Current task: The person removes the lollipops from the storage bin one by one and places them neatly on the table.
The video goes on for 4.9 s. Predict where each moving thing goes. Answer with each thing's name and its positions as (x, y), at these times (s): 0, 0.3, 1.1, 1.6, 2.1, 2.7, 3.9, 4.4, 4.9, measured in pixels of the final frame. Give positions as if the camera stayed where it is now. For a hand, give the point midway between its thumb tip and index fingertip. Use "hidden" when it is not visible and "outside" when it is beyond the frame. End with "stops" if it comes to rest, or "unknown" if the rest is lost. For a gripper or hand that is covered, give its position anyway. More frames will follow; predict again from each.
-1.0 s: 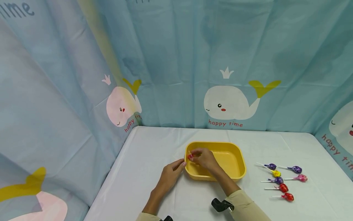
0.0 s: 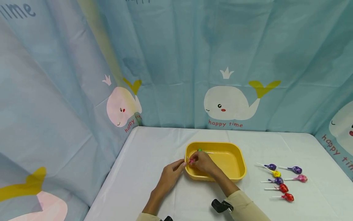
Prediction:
pink lollipop: (191, 161) (193, 161) (203, 157) (210, 157) (219, 159) (232, 161) (263, 167) (276, 173) (290, 179)
right hand: (187, 164) (190, 163) (198, 157) (207, 156) (216, 158) (228, 158) (261, 165) (275, 171) (293, 177)

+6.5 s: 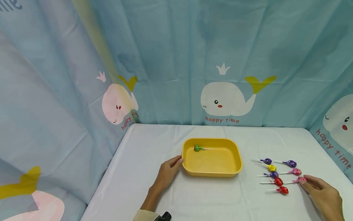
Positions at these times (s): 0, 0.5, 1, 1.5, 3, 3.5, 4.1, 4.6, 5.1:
right hand: (304, 182) (307, 181) (297, 168) (278, 161) (238, 152) (228, 152) (215, 151) (206, 149) (201, 149)

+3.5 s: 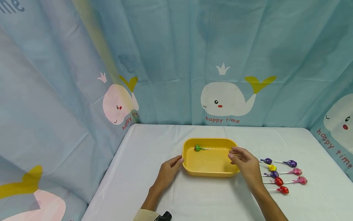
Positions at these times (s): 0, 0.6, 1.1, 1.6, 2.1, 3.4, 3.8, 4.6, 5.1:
green lollipop: (198, 148) (198, 148) (198, 148) (198, 148) (198, 148) (198, 155) (199, 153) (206, 150) (210, 150)
right hand: (228, 151) (215, 151) (206, 149) (201, 148) (197, 149) (194, 157) (193, 157) (201, 151) (206, 150)

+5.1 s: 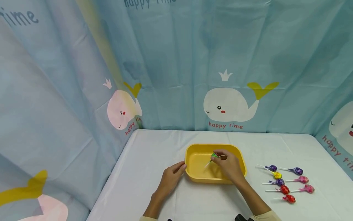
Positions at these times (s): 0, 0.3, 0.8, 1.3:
green lollipop: (213, 156) (218, 158) (228, 160) (242, 163)
right hand: (210, 156) (215, 158) (225, 158) (239, 160)

